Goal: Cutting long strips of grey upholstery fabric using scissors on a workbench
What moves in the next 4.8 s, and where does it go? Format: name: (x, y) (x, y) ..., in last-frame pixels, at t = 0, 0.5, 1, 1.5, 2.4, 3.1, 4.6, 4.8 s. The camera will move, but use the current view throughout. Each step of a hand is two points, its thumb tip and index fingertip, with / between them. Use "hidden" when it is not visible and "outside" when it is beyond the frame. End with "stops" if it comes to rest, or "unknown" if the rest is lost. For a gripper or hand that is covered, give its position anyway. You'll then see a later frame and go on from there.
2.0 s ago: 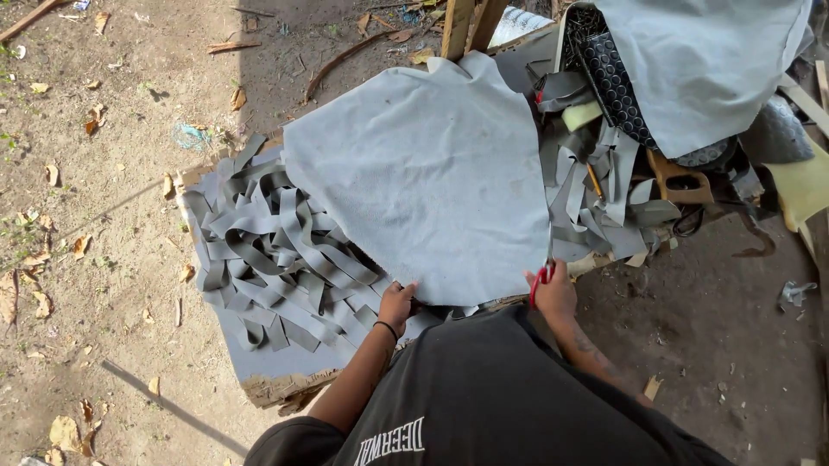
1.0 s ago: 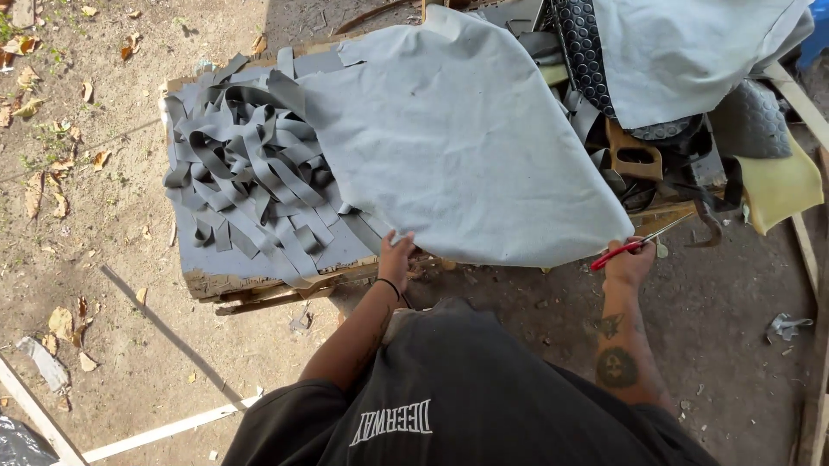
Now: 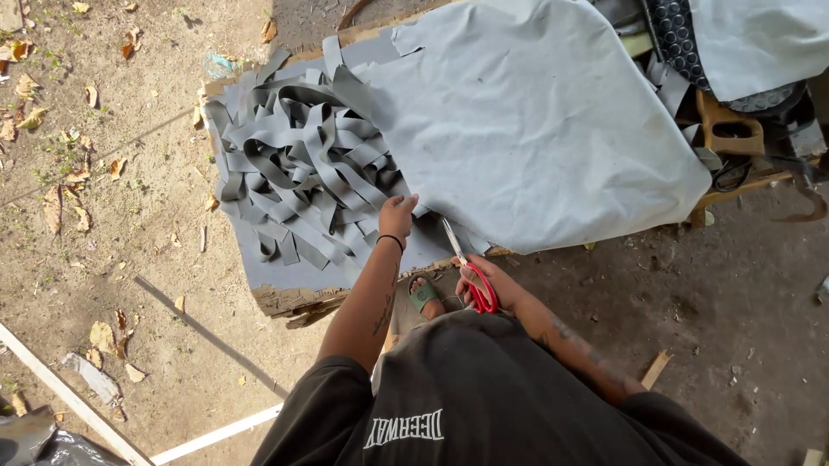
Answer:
large grey fabric sheet: (531, 127) (526, 121) (528, 118) (517, 108) (511, 86) (505, 76) (521, 117) (522, 115)
red-handled scissors: (466, 268) (457, 246) (458, 241) (442, 228) (407, 140) (365, 63) (486, 243) (481, 249)
grey fabric strip: hidden hidden hidden hidden (402, 159) (386, 125) hidden hidden
left hand: (415, 197)/(408, 199) (419, 189)/(418, 191) (427, 197)/(430, 203) (423, 196)/(424, 199) (418, 197)/(425, 197) (424, 200)/(429, 199) (414, 202)/(405, 207) (425, 190)/(417, 194)
right hand: (461, 266)/(452, 260) (451, 244)/(445, 246) (447, 233)/(439, 238) (434, 218)/(429, 224) (397, 125)/(399, 134) (351, 44)/(357, 56) (480, 234)/(474, 255) (474, 240)/(474, 265)

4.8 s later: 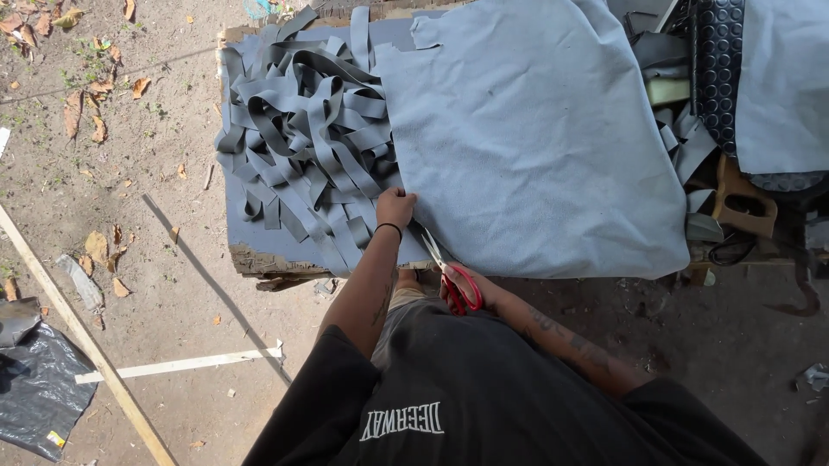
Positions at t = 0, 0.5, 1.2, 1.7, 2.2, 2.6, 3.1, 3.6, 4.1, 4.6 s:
large grey fabric sheet: (531, 142) (531, 139) (527, 133) (529, 135) (527, 138) (525, 132) (514, 109) (520, 91) (516, 111) (517, 143)
red-handled scissors: (448, 272) (433, 243) (426, 240) (427, 239) (429, 238) (426, 220) (409, 155) (399, 57) (382, 56) (447, 256)
grey fabric strip: hidden hidden hidden hidden hidden hidden (412, 196) (410, 148) (395, 147) (388, 138)
left hand: (414, 195)/(407, 195) (416, 207)/(407, 200) (412, 207)/(405, 203) (414, 207)/(413, 215) (417, 210)/(417, 215) (414, 216)/(412, 221) (406, 215)/(411, 223) (408, 200)/(422, 200) (399, 190)/(407, 194) (418, 222)/(418, 225)
right hand: (442, 262)/(438, 286) (426, 234)/(419, 238) (419, 232)/(416, 242) (420, 229)/(416, 234) (422, 224)/(422, 223) (420, 208)/(418, 211) (404, 141)/(402, 147) (392, 39)/(392, 52) (374, 45)/(374, 53) (443, 247)/(437, 253)

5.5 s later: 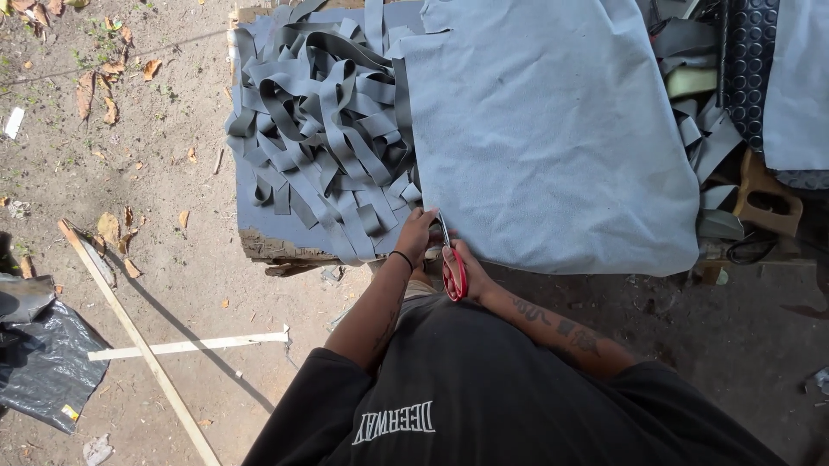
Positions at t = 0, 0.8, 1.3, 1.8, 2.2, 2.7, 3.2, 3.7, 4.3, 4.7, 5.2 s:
large grey fabric sheet: (547, 136) (545, 130) (535, 120) (533, 111) (535, 113) (536, 120) (536, 120) (543, 135) stops
red-handled scissors: (451, 256) (449, 225) (433, 154) (409, 75) (408, 43) (425, 66) (532, 264) (458, 294) (451, 254) (444, 253) (448, 247)
grey fabric strip: hidden hidden (427, 184) (416, 143) (425, 136) (407, 140) (405, 146) (404, 135) stops
left hand: (435, 209)/(438, 213) (434, 215)/(440, 217) (424, 210)/(425, 218) (414, 209)/(420, 214) (419, 216)/(426, 208) (392, 163)/(397, 168) (390, 177)/(387, 178) (435, 213)/(433, 214) (443, 212)/(435, 214) (433, 214)/(432, 216) (434, 226)/(432, 233)
right hand: (445, 246)/(440, 248) (443, 211)/(439, 213) (427, 138)/(425, 144) (405, 56)/(406, 66) (401, 25)/(403, 36) (422, 51)/(419, 59) (528, 259)/(521, 254) (454, 287)/(448, 283) (448, 247)/(438, 250) (437, 244)/(433, 246) (439, 233)/(435, 235)

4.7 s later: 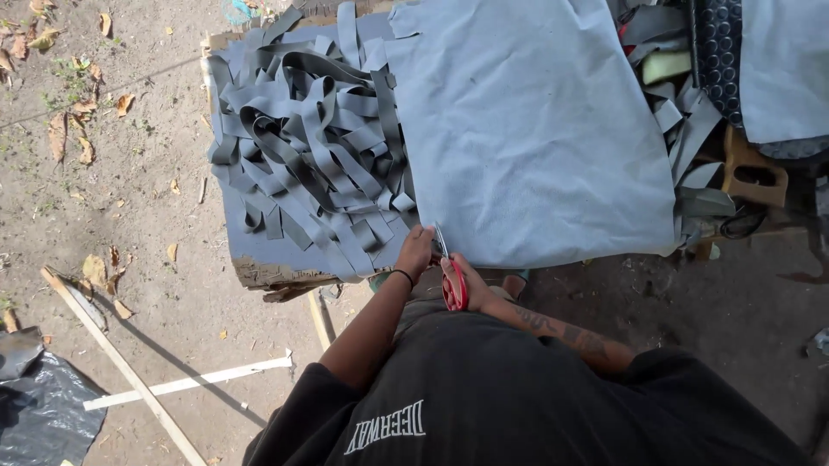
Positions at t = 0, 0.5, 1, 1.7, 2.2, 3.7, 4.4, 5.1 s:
large grey fabric sheet: (531, 132) (530, 136) (531, 133) (523, 119) (530, 113) (524, 131) (512, 121) (527, 132)
red-handled scissors: (449, 268) (454, 262) (444, 221) (419, 146) (415, 101) (595, 183) (563, 106) (466, 244)
grey fabric strip: hidden hidden (428, 216) (418, 184) (420, 160) (329, 173) stops
left hand: (436, 230)/(433, 231) (437, 241)/(436, 249) (436, 249)/(436, 258) (428, 241)/(428, 250) (442, 235)/(444, 250) (456, 188)/(444, 165) (437, 119)/(422, 109) (428, 180)/(428, 190)
right hand: (443, 259)/(438, 262) (444, 249)/(439, 251) (436, 210)/(435, 210) (410, 130)/(411, 137) (401, 84)/(402, 98) (574, 190)/(598, 166) (549, 123)/(565, 99) (468, 232)/(453, 239)

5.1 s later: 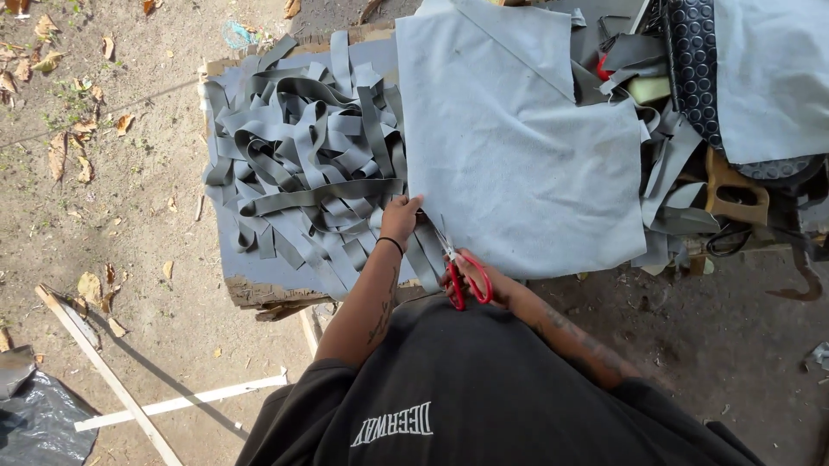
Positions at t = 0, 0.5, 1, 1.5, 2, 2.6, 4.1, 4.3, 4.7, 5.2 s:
large grey fabric sheet: (518, 149) (509, 162) (502, 168) (506, 167) (483, 149) (461, 83) (435, 70) (435, 70) (480, 129) (473, 138)
red-handled scissors: (457, 263) (434, 245) (438, 257) (437, 221) (421, 173) (394, 103) (464, 149) (481, 204) (473, 268) (432, 267)
grey fabric strip: hidden hidden hidden hidden (415, 198) (400, 163) (325, 139) (297, 128) stops
left hand: (420, 199)/(419, 208) (418, 208)/(423, 216) (424, 219)/(428, 224) (426, 233)/(432, 236) (420, 235)/(430, 236) (409, 227)/(411, 232) (286, 198)/(291, 188) (350, 202)/(346, 201) (419, 229)/(417, 232) (411, 236)/(416, 241)
right hand: (459, 252)/(445, 258) (431, 233)/(424, 239) (432, 245)/(429, 245) (431, 205)/(430, 205) (412, 155)/(413, 164) (382, 81)/(389, 96) (455, 135)/(453, 142) (475, 197)/(469, 200) (464, 264)/(457, 262) (428, 259)/(419, 261)

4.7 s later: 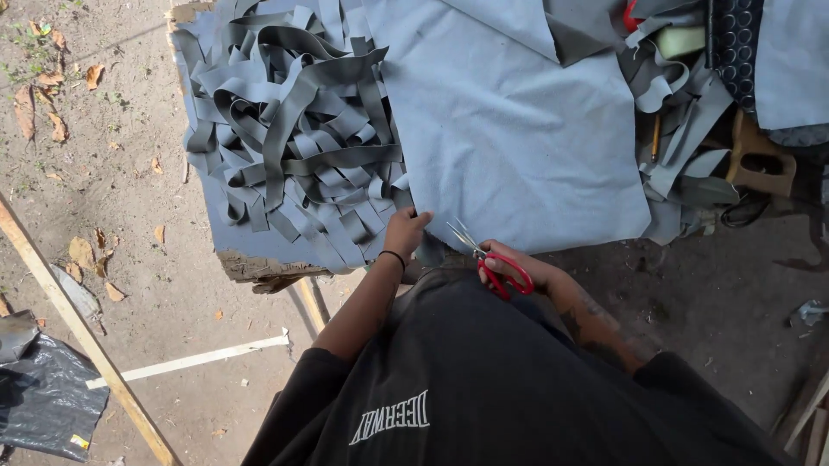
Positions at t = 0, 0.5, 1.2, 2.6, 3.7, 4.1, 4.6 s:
large grey fabric sheet: (512, 116) (504, 128) (508, 134) (538, 151) (528, 76) (518, 49) (495, 41)
red-handled scissors: (490, 261) (443, 258) (447, 259) (429, 154) (424, 108) (417, 96) (409, 95)
grey fabric strip: hidden hidden hidden (425, 205) (405, 135) (402, 128) (400, 135)
left hand: (428, 215)/(425, 216) (420, 222)/(425, 227) (426, 239)/(428, 236) (432, 266)/(432, 269) (397, 66)/(396, 74) (398, 72)/(399, 75) (392, 96)/(396, 95)
right hand: (481, 259)/(471, 253) (440, 250)/(429, 248) (440, 253)/(431, 251) (419, 138)/(414, 146) (415, 88)/(409, 98) (407, 76)/(401, 90) (398, 75)/(395, 89)

